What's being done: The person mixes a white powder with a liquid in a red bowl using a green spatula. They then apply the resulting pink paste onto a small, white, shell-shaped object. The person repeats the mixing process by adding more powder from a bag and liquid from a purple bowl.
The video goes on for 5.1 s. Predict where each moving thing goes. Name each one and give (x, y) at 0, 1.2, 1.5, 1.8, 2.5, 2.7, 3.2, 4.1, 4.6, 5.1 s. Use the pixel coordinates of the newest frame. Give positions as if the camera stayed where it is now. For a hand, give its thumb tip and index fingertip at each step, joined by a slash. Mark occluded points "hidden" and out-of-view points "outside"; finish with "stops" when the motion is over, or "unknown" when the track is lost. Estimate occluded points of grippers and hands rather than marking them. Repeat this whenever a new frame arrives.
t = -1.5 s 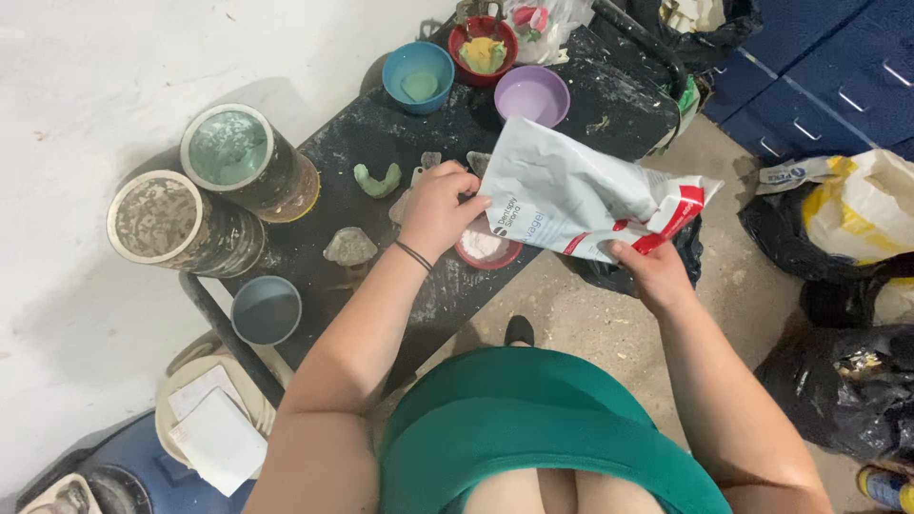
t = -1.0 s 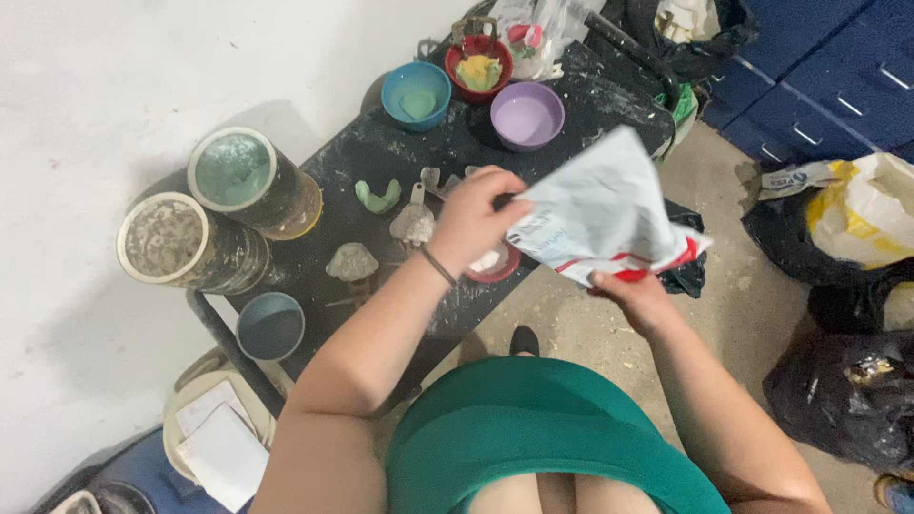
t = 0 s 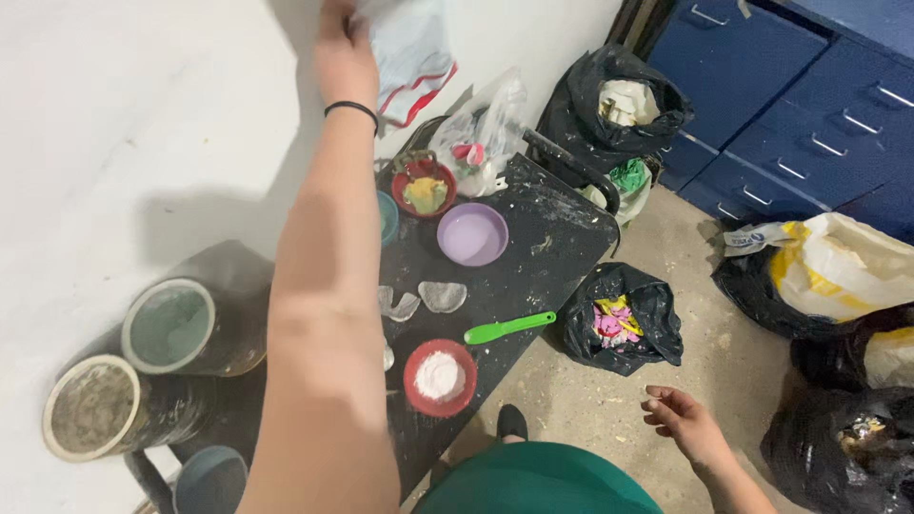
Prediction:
white and red powder bag: (408, 50) (402, 143) stops
red mixing bowl: (440, 377) (442, 374) (441, 364) (437, 361) (458, 363) (458, 363) (458, 364) (462, 367) (461, 366) (443, 379)
purple bowl: (473, 234) (478, 243) (502, 296) (518, 334) (509, 356) (507, 360) (509, 361) (502, 362) (503, 358) (510, 271)
left hand: (354, 22)/(352, 6) (418, 382)/(416, 360) (416, 375)/(413, 359) (408, 350)/(421, 339) (430, 358)/(440, 342) (429, 358)/(439, 342) (430, 360)/(439, 345) (434, 358)/(447, 345) (435, 358)/(448, 345) (410, 367)/(431, 358)
right hand: (652, 400)/(646, 393) (495, 278)/(504, 265) (526, 338)/(541, 317) (547, 376)/(565, 358) (548, 390)/(568, 381) (545, 392)/(565, 384) (546, 390)/(564, 384) (541, 387)/(561, 384) (542, 385)/(560, 380) (534, 306)/(553, 293)

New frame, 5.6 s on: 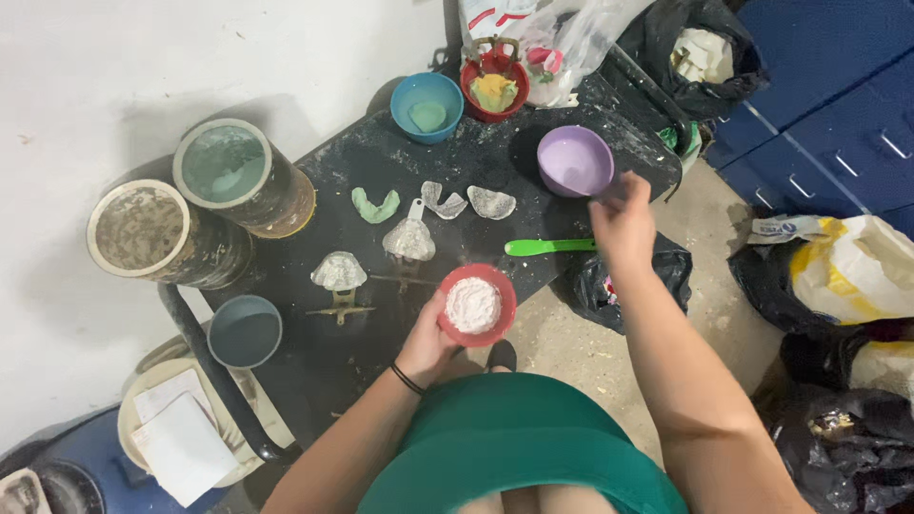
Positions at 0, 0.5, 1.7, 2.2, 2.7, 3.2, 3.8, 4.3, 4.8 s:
red mixing bowl: (476, 304) (485, 293) (486, 308) (491, 314) (485, 305) (492, 310) (488, 305) (493, 305) (502, 309)
green spatula: (550, 247) (556, 244) (494, 328) (501, 303) (502, 323) (491, 319) (510, 320) (499, 324) (516, 300)
left hand: (447, 285)/(471, 277) (455, 280)/(476, 264) (453, 274)/(485, 275) (460, 276)/(495, 280) (448, 271)/(481, 273) (465, 274)/(494, 277) (455, 267)/(485, 271) (463, 271)/(490, 273) (474, 272)/(505, 273)
right hand: (597, 208)/(622, 184) (573, 254)/(574, 244) (526, 320)/(523, 334) (531, 296)/(533, 312) (538, 323)/(537, 338) (511, 308)/(519, 328) (540, 321)/(541, 336) (517, 322)/(526, 336) (536, 295)/(546, 308)

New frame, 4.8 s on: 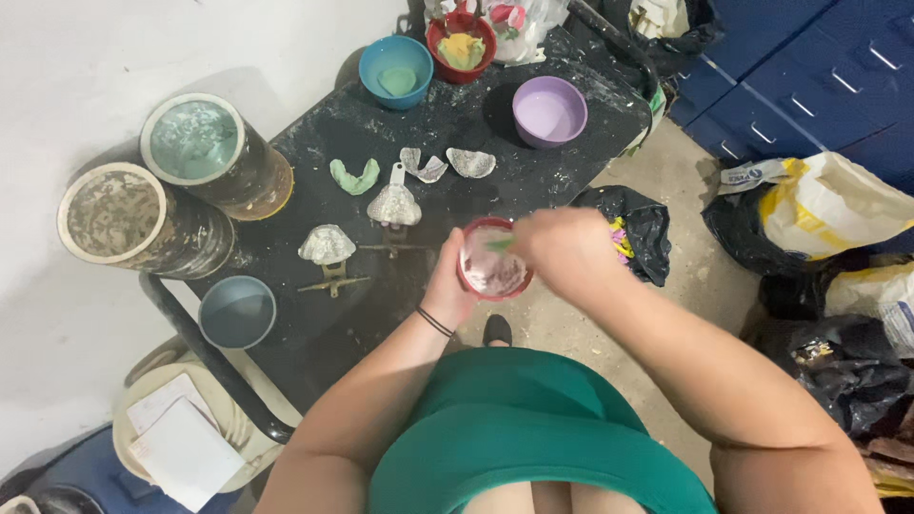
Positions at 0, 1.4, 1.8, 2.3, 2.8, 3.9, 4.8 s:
red mixing bowl: (494, 258) (489, 247) (492, 251) (514, 268) (497, 239) (480, 228) (497, 244)
green spatula: (507, 244) (521, 240) (523, 232) (521, 225) (532, 222) (495, 240) (516, 212)
left hand: (463, 225)/(493, 224) (468, 221)/(480, 209) (473, 227)/(484, 212) (514, 238)/(514, 226) (483, 215)/(483, 202) (459, 200)/(465, 179) (495, 222)/(495, 198)
right hand: (526, 237)/(537, 248) (532, 247)/(554, 259) (534, 243)/(547, 235) (536, 218)/(532, 211) (553, 233)/(552, 223) (532, 256)/(504, 232) (545, 211)/(530, 198)

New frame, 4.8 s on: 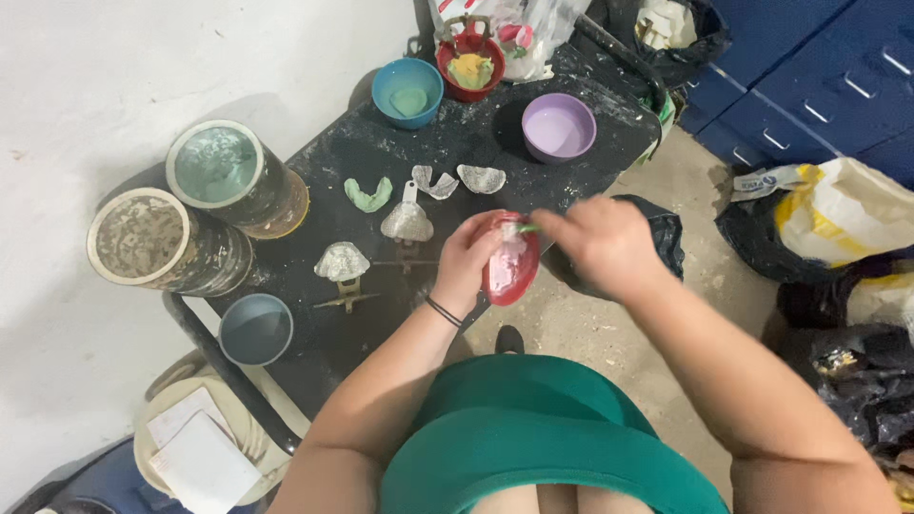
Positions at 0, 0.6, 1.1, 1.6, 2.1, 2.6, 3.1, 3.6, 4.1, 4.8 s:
red mixing bowl: (508, 260) (509, 263) (497, 243) (499, 240) (495, 238) (509, 261) (521, 260) (494, 237) (493, 240) (481, 249)
green spatula: (527, 228) (549, 235) (525, 274) (514, 296) (515, 264) (534, 232) (535, 226) (506, 281) (507, 279) (561, 265)
left hand: (507, 238)/(506, 214) (512, 247)/(499, 231) (479, 233)/(478, 201) (497, 227)/(485, 198) (493, 236)/(485, 197) (518, 243)/(516, 219) (515, 237)/(512, 221) (472, 248)/(473, 199) (492, 222)/(480, 202) (456, 218)/(472, 216)
right hand: (556, 227)/(541, 215) (565, 242)/(559, 227) (528, 288)/(528, 284) (518, 316)/(508, 290) (526, 278)/(513, 258) (563, 235)/(551, 222) (560, 224)/(548, 209) (516, 286)/(506, 299) (526, 312)/(522, 296) (602, 284)/(576, 268)

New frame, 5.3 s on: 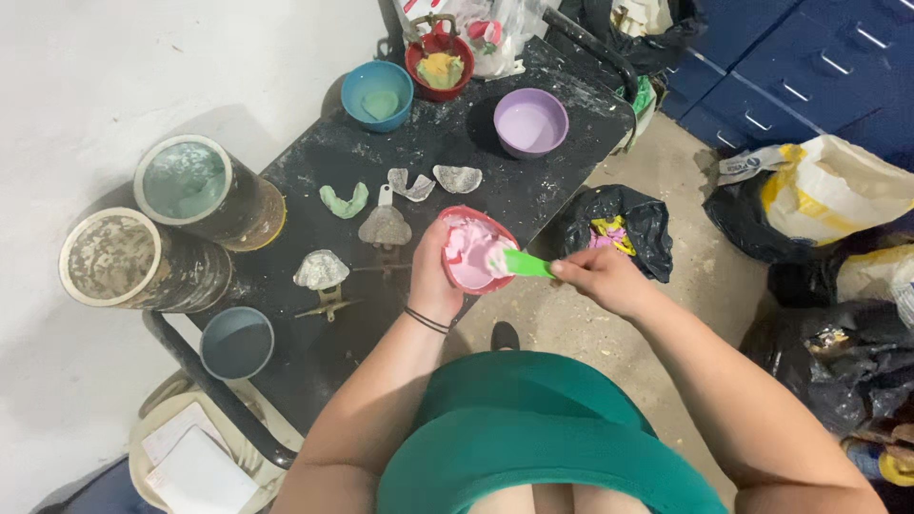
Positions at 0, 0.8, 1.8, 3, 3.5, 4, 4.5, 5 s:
white and red powder bag: (424, 9) (424, 9) (424, 9) outside outside (571, 171) (557, 188) (542, 183)
red mixing bowl: (476, 250) (463, 248) (469, 231) stops
green spatula: (540, 267) (552, 260) (514, 204) (523, 207) stops
left hand: (449, 218)/(455, 220) (438, 221)/(449, 219) (453, 241)/(422, 202) outside outside (482, 157)/(484, 149) (477, 205)/(466, 193) (470, 204)/(457, 196)
right hand: (551, 271)/(554, 285) (582, 272)/(568, 258) (526, 218)/(516, 201) (611, 271)/(608, 270) (556, 262)/(548, 261) (560, 248)/(571, 231) (587, 228)/(598, 200) (585, 216)/(602, 190)

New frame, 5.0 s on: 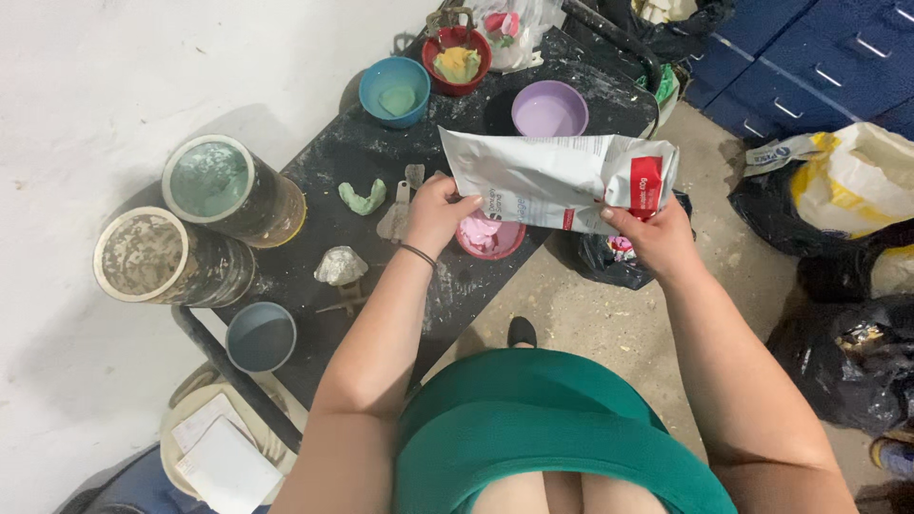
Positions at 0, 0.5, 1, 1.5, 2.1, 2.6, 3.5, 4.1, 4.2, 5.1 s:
white and red powder bag: (557, 180) (554, 178) (553, 177) (546, 177) (563, 179) (630, 193) outside outside stops
red mixing bowl: (490, 233) (490, 233) (490, 233) (490, 233) (490, 233) (490, 233) (490, 233) (490, 233) (486, 232) (463, 251)
left hand: (483, 202)/(471, 194) (482, 202)/(471, 196) (481, 199)/(469, 198) (478, 201)/(468, 196) (478, 199)/(463, 203) (582, 154)/(571, 138) outside (439, 86)/(420, 51) (437, 163)/(427, 137) (422, 242)/(453, 227)
right hand: (600, 214)/(618, 186) (601, 209)/(621, 188) (608, 208)/(625, 183) (602, 209)/(618, 178) (604, 213)/(617, 190) (579, 268)/(584, 259) (673, 293)/(670, 283) (538, 232)/(532, 224) (518, 228)/(512, 223) (548, 209)/(553, 191)

